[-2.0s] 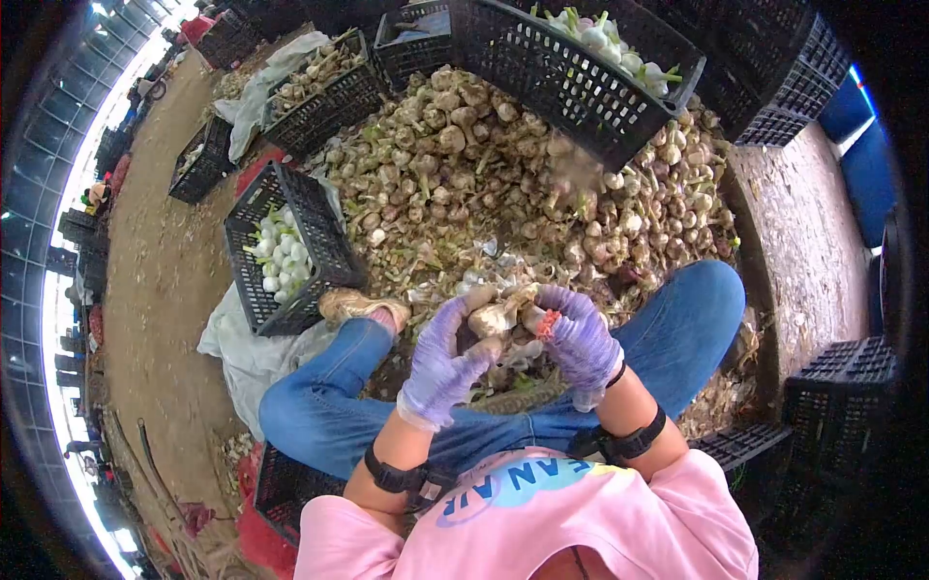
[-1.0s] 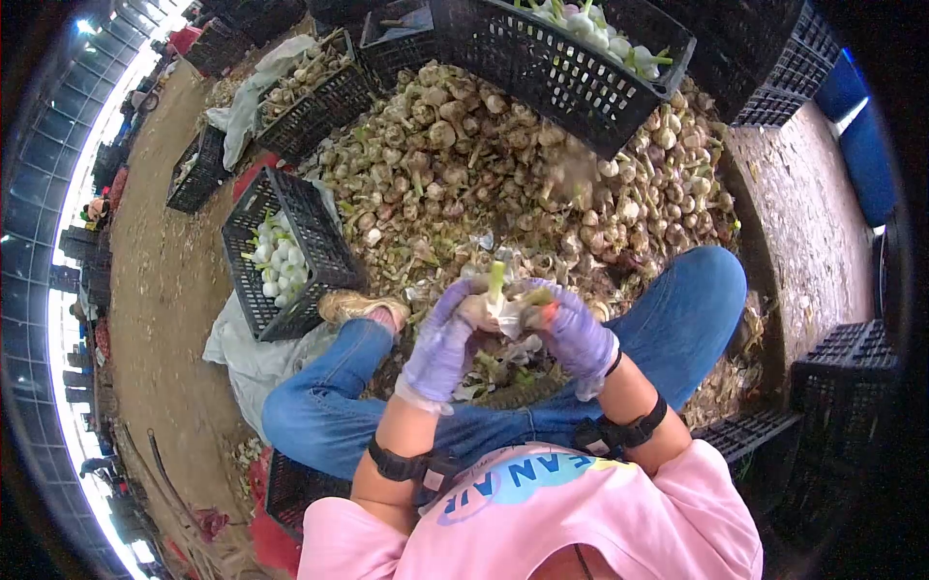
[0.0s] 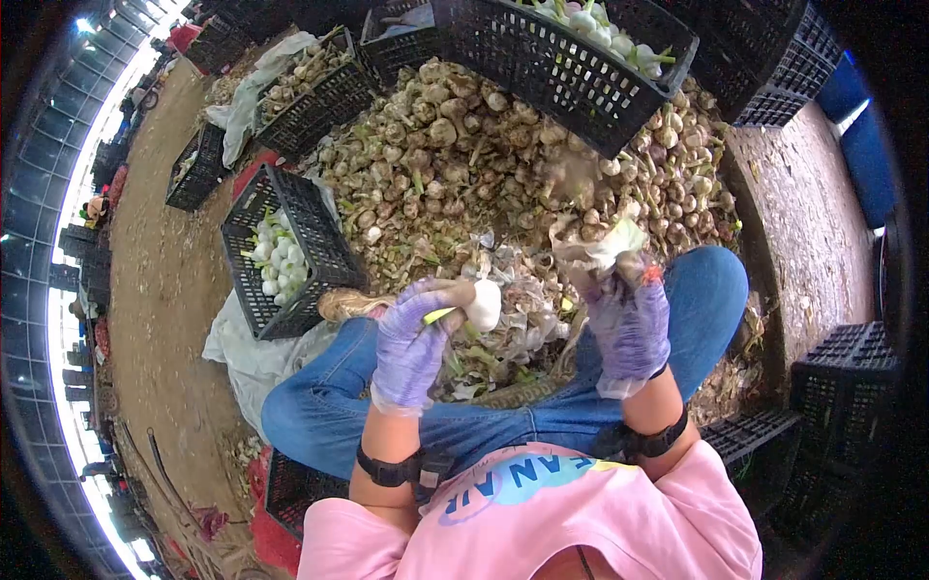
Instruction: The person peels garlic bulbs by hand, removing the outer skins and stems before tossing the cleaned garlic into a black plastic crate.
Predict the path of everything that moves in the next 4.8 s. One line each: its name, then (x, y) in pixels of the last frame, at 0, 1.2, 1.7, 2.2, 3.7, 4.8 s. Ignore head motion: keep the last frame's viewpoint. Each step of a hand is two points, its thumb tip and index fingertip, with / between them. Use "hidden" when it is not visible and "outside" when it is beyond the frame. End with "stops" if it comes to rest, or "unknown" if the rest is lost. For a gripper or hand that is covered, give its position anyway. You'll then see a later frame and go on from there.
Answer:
garlic bulb with green stem: (482, 304) (476, 343) (471, 331) (456, 303) hidden hidden
large garlic bulb with thick stem: hidden hidden hidden hidden (462, 193) (479, 324)
left hand: (472, 318)/(468, 296) (452, 343)/(456, 346) (449, 327)/(453, 317) (441, 301)/(446, 283) (487, 204)/(463, 184) (483, 348)/(475, 279)
right hand: (632, 261)/(608, 250) (501, 331)/(494, 320) (513, 330)/(498, 313) (503, 340)/(496, 334) (530, 255)/(522, 241) (509, 303)/(503, 298)

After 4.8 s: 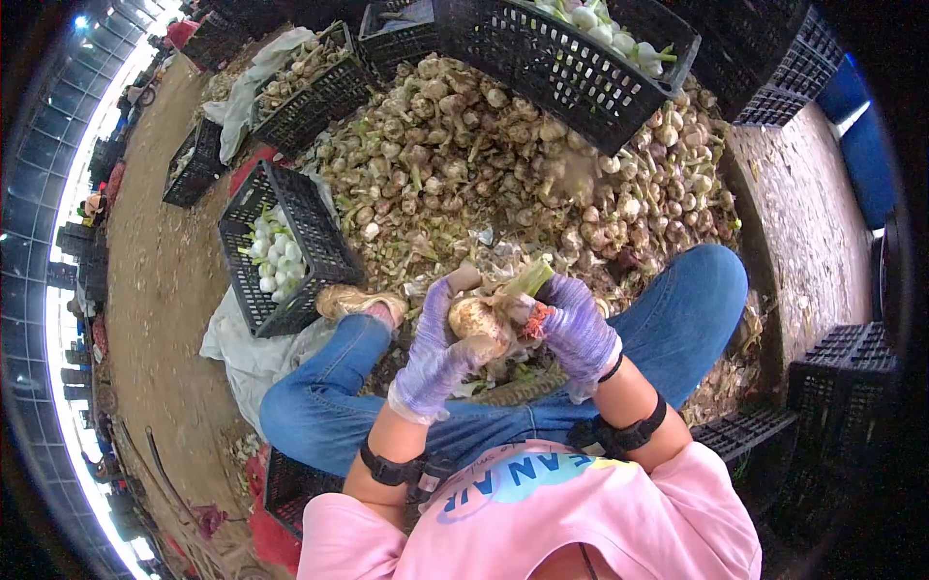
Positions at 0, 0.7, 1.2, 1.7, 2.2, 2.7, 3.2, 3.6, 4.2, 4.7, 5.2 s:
large garlic bulb with thick stem: (479, 323) (492, 338) (489, 311) (422, 265) (469, 278) hidden hidden hidden hidden hidden hidden
garlic bulb with long green stem: hidden hidden hidden hidden hidden hidden (452, 192) (477, 250) (485, 314) (479, 303) (485, 304)
left hand: (484, 348)/(475, 278) (494, 338)/(498, 303) (485, 318)/(480, 281) (387, 286)/(403, 246) (422, 262)/(454, 258) (370, 196)/(351, 187) (451, 198)/(446, 181) (502, 277)/(472, 233) (504, 349)/(480, 291) (488, 336)/(473, 276) (464, 290)/(495, 292)
right hand: (510, 302)/(503, 296) (565, 288)/(516, 295) (556, 295)/(514, 286) (685, 252)/(675, 205) (549, 233)/(545, 232) (499, 294)/(495, 276) (518, 266)/(510, 250) (521, 252)/(512, 241) (513, 305)/(507, 305) (508, 310)/(496, 296) (510, 316)/(503, 296)

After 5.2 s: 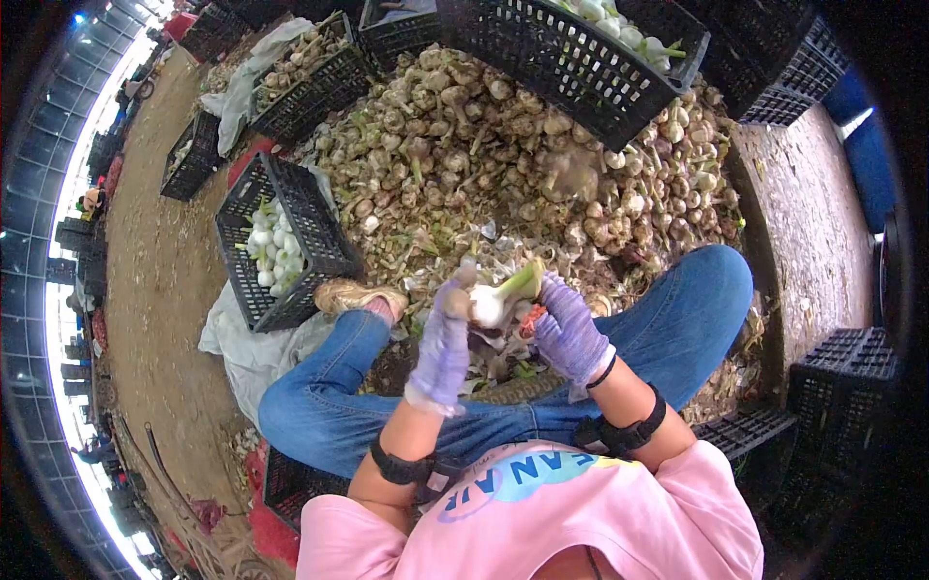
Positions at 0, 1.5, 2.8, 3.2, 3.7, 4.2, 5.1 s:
garlic bulb with long green stem: (488, 306) (476, 291) hidden hidden hidden hidden hidden
large round garlic bulb: hidden hidden (455, 166) (497, 205) (505, 304) (494, 303) (480, 276)
left hand: (466, 292)/(498, 292) (450, 306)/(451, 278) (465, 171)/(437, 162) (513, 223)/(487, 184) (513, 329)/(500, 265) (474, 284)/(498, 276) (455, 309)/(436, 284)
right hand: (514, 318)/(507, 297) (526, 295)/(519, 269) (525, 255)/(523, 248) (552, 229)/(547, 213) (530, 289)/(527, 277) (547, 307)/(529, 286) (682, 230)/(677, 195)

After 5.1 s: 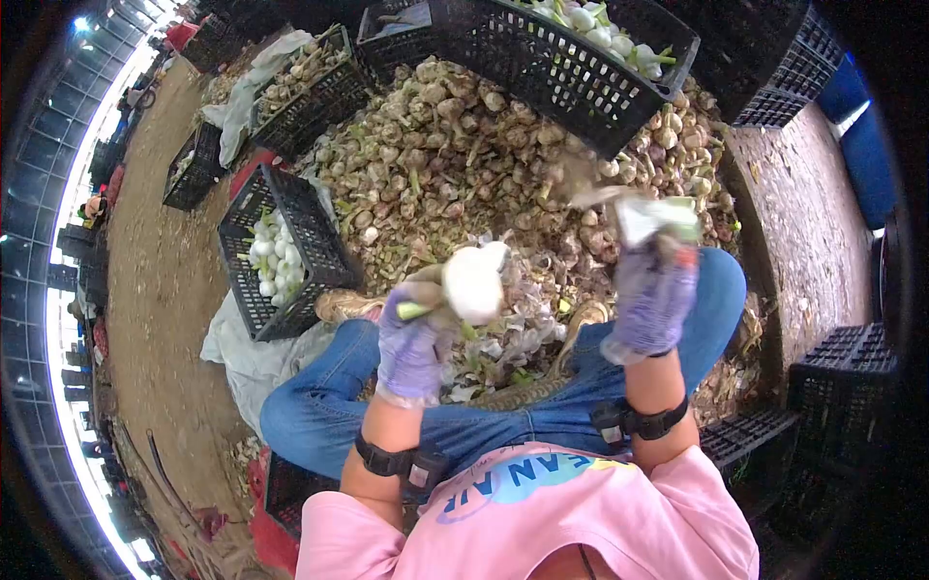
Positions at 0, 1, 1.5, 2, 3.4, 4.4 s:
large round garlic bulb: (472, 283) (471, 300) (468, 305) (318, 234) hidden hidden
left hand: (448, 315)/(430, 291) (435, 296)/(463, 285) (438, 303)/(445, 291) (311, 245)/(293, 241) (521, 338)/(475, 272) (475, 288)/(487, 278)
right hand: (667, 233)/(662, 200) (513, 334)/(494, 309) (514, 312)/(512, 270) (518, 279)/(522, 270) (522, 285)/(509, 271) (568, 287)/(517, 300)

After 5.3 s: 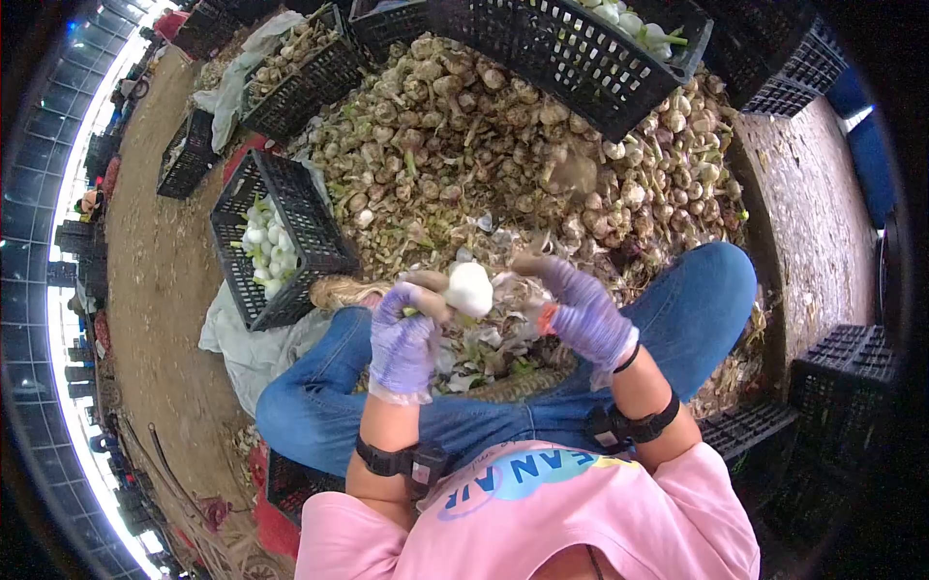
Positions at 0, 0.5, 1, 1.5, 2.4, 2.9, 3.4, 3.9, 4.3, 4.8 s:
purple-streaked garlic bulb: hidden hidden (456, 191) (485, 283) (486, 327) (489, 328) (485, 323) (476, 318) (479, 324) (483, 313)
left hand: (441, 313)/(434, 309) (394, 196)/(384, 182) (466, 201)/(457, 185) (519, 316)/(476, 255) (510, 370)/(480, 293) (494, 363)/(493, 295) (491, 352)/(488, 291) (481, 318)/(480, 280) (469, 317)/(477, 278) (515, 354)/(482, 277)
right hand: (529, 304)/(519, 266) (518, 274)/(508, 253) (524, 243)/(520, 235) (521, 280)/(508, 264) (519, 323)/(507, 313) (526, 319)/(511, 306) (521, 319)/(505, 309) (513, 340)/(509, 303) (562, 309)/(520, 321) (528, 306)/(523, 252)

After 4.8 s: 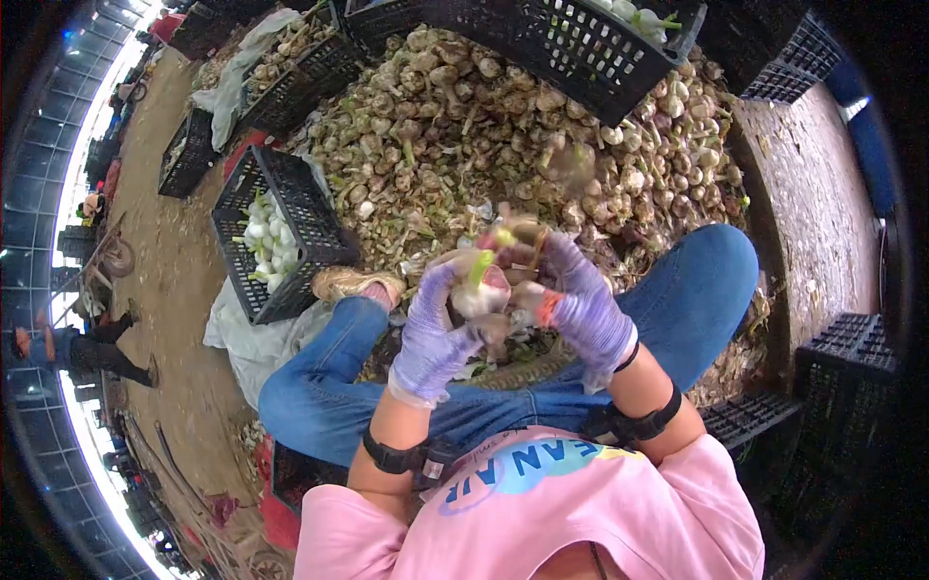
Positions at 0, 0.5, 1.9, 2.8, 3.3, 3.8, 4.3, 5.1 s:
purple-streaked garlic bulb: (479, 294) (480, 306) (458, 247) hidden hidden hidden hidden hidden
small garlic bulb with dry stem: hidden hidden hidden hidden (447, 224) (477, 312) (472, 317) (489, 329)
left hand: (512, 335)/(478, 259) (505, 337)/(470, 266) (428, 244)/(444, 234) (434, 186)/(434, 174) (470, 254)/(450, 199) (506, 360)/(458, 286) (471, 324)/(483, 287) (456, 282)/(474, 269)
right hand: (523, 285)/(518, 233) (517, 297)/(515, 281) (496, 273)/(494, 244) (496, 283)/(495, 267) (497, 263)/(492, 238) (508, 301)/(497, 276) (519, 319)/(506, 301) (523, 317)/(496, 292)

